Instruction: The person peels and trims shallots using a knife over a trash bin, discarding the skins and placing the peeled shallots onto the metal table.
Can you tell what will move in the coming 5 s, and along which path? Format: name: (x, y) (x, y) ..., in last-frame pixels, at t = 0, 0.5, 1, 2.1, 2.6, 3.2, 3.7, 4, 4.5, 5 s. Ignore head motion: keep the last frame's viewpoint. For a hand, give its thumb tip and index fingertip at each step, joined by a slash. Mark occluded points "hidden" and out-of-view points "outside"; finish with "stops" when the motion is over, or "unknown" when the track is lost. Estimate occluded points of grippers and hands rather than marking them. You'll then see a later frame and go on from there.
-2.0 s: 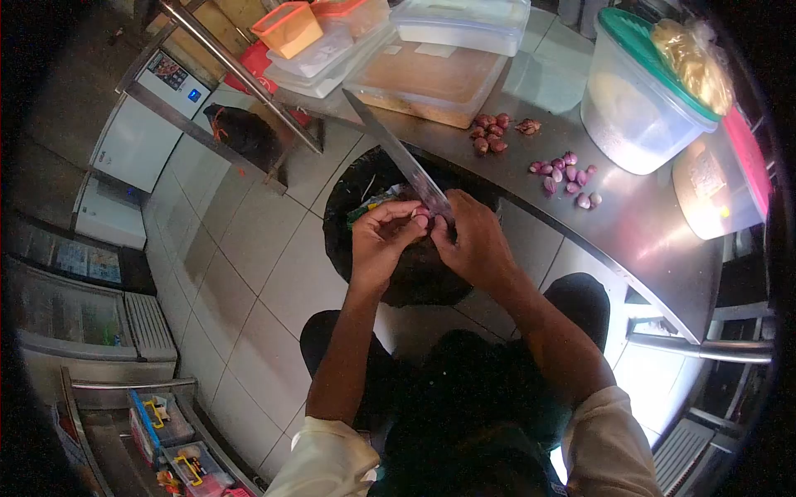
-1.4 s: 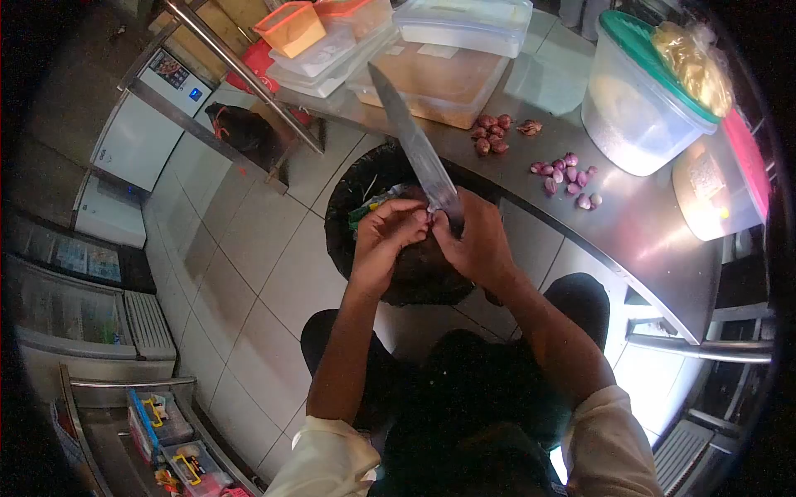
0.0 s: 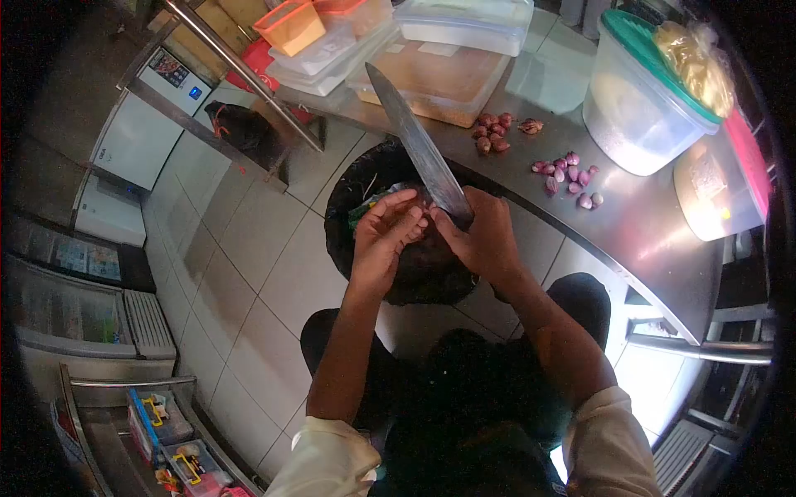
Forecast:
large kitchen knife: (422, 152) (416, 153) (414, 149) (434, 140) (408, 155) (397, 172) (414, 148) (419, 147) (410, 156) (424, 149)

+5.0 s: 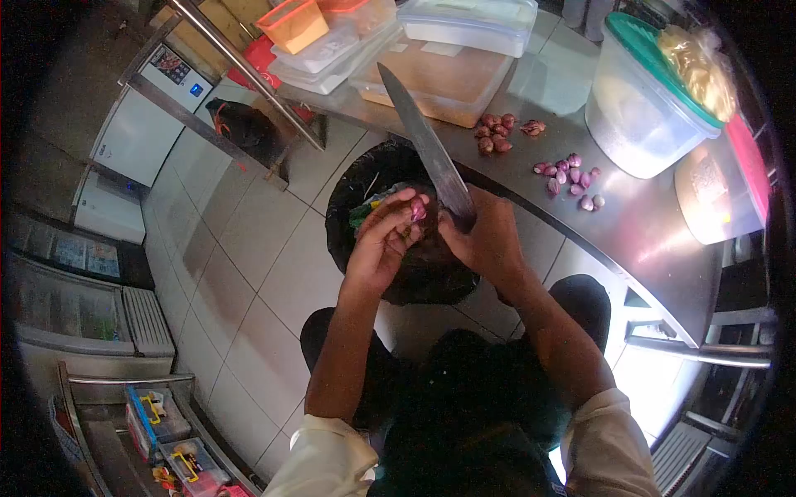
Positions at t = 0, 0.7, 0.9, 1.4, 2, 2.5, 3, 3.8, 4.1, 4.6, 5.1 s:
large kitchen knife: (428, 149) (401, 159) (398, 163) (404, 160) (412, 167) (401, 160) (399, 158) (431, 140) (401, 159) (400, 148) (395, 152)
left hand: (404, 207)/(410, 189) (408, 204)/(406, 191) (411, 206)/(407, 194) (418, 208)/(419, 198) (432, 219)/(429, 207) (417, 209)/(419, 196) (413, 208)/(417, 195) (414, 209)/(413, 192) (415, 211)/(413, 196) (410, 208)/(407, 193) (416, 212)/(412, 198)
right hand: (443, 213)/(453, 202) (441, 218)/(441, 193) (440, 219)/(438, 194) (442, 219)/(445, 200) (444, 223)/(449, 204) (443, 218)/(448, 198) (444, 217)/(448, 201) (453, 205)/(456, 194) (442, 219)/(443, 200) (449, 211)/(449, 184) (442, 216)/(447, 203)

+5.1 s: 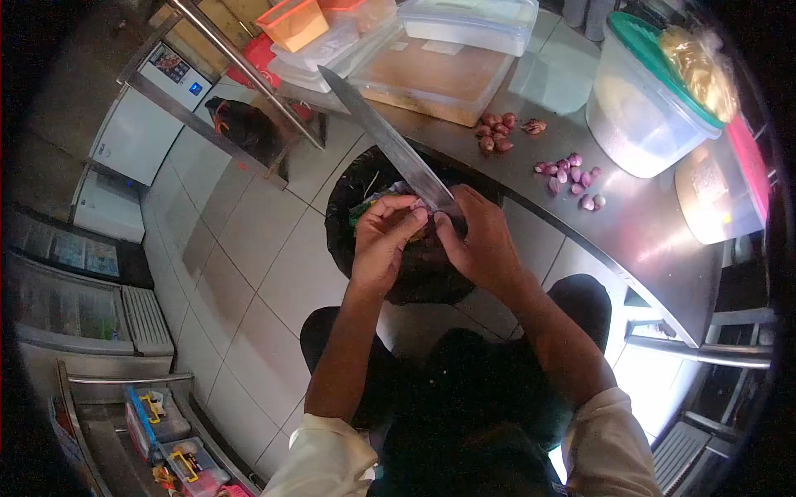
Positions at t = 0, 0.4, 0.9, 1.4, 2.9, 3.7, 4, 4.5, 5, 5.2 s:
large kitchen knife: (397, 150) (399, 142) (403, 139) (402, 140) (394, 163) (393, 163) (400, 154) (392, 159) (388, 168) (398, 160)
left hand: (417, 211)/(413, 197) (417, 211)/(413, 196) (419, 210)/(418, 198) (421, 211)/(422, 198) (419, 209)/(425, 197) (415, 206)/(424, 196) (424, 210)/(432, 193) (410, 204)/(418, 191) (418, 209)/(426, 197) (411, 204)/(424, 191)

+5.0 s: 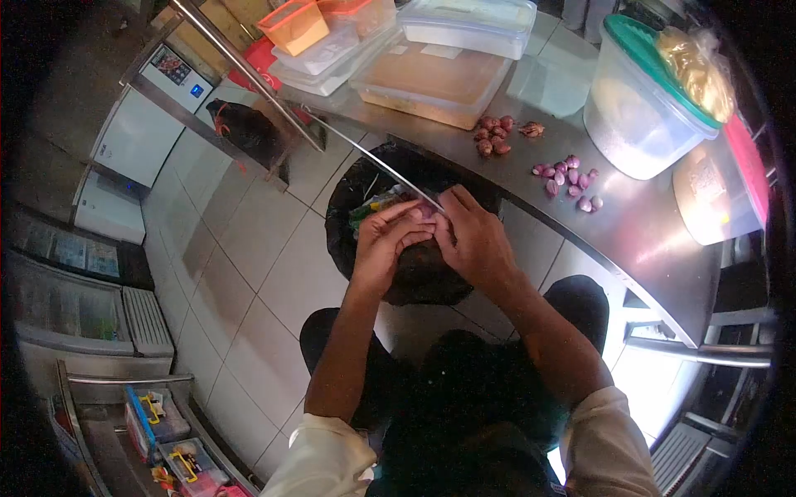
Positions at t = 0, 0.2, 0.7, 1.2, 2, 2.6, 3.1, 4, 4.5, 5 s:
large kitchen knife: (387, 170) (397, 162) (407, 146) (403, 147) (400, 150) (390, 156) (393, 149) (392, 150) (397, 146) (388, 149)
left hand: (417, 211)/(425, 199) (410, 206)/(422, 193) (394, 198)/(406, 200) (418, 208)/(423, 198) (424, 214)/(425, 203) (423, 214)/(421, 197) (423, 212)/(423, 194) (427, 214)/(419, 198) stops

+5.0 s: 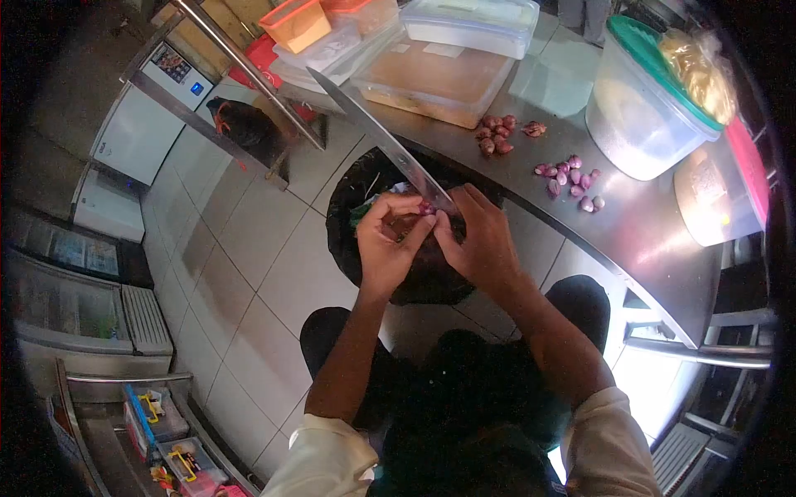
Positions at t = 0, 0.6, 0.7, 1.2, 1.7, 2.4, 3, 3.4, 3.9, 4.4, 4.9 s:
large kitchen knife: (391, 148) (406, 134) (412, 128) (398, 141) (407, 131) (428, 136) (400, 148) (410, 142) (400, 147) (416, 133) (423, 131)
left hand: (430, 215)/(421, 199) (434, 217)/(429, 202) (432, 216)/(427, 200) (434, 220)/(426, 202) (429, 214)/(429, 201) (409, 207)/(420, 192) (421, 209)/(423, 193) stops
right hand: (442, 213)/(448, 202) (446, 213)/(450, 195) (447, 212)/(452, 196) (443, 215)/(454, 200) (450, 212)/(457, 198) (446, 209)/(448, 194) (448, 216)/(450, 199) (448, 213)/(452, 199) (444, 217)/(450, 202) (452, 208)/(456, 187) (451, 207)/(456, 191)

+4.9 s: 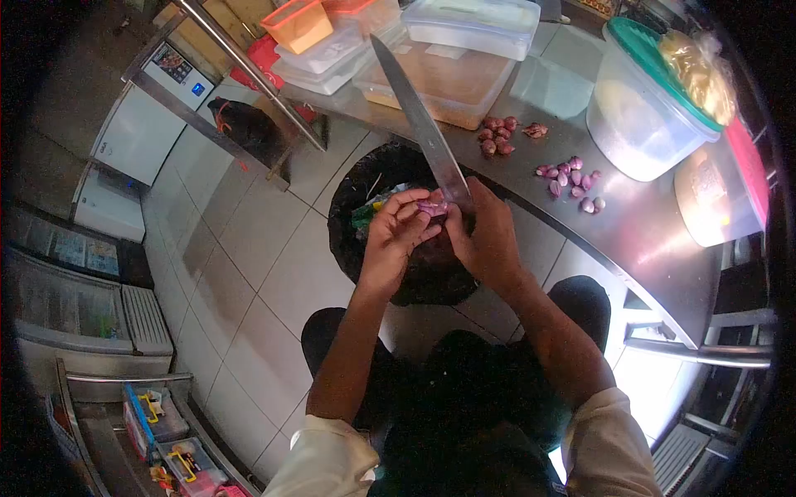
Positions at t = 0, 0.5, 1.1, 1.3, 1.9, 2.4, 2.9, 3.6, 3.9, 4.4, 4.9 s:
large kitchen knife: (425, 132) (428, 132) (444, 126) (441, 136) (398, 183) (406, 187) (414, 188) (412, 142) (411, 154) (431, 141) (430, 146)
purple shallot: (430, 207) (431, 209) (426, 209) (418, 206) (542, 165) (543, 159) stops
reddish-brown shallot: (534, 130) (534, 130) (534, 130) (534, 130) (534, 130) (538, 124) (557, 121) (390, 209) (405, 214) (420, 202) (420, 200)
left hand: (426, 210)/(427, 190) (430, 215)/(432, 196) (419, 210)/(422, 188) (412, 208)/(415, 189) (548, 171)/(549, 156) (553, 126)/(544, 123) (574, 129)/(570, 116) (397, 201)/(400, 201) (403, 197)/(403, 203) (409, 196)/(418, 190) (416, 199)/(420, 194)
right hand: (453, 207)/(458, 191) (449, 205)/(460, 194) (454, 200)/(465, 180) (455, 202)/(464, 181) (419, 236)/(422, 207) (429, 236)/(433, 216) (435, 225)/(439, 217) (420, 196)/(424, 189) (418, 210)/(423, 202) (425, 201)/(436, 194) (437, 201)/(447, 196)

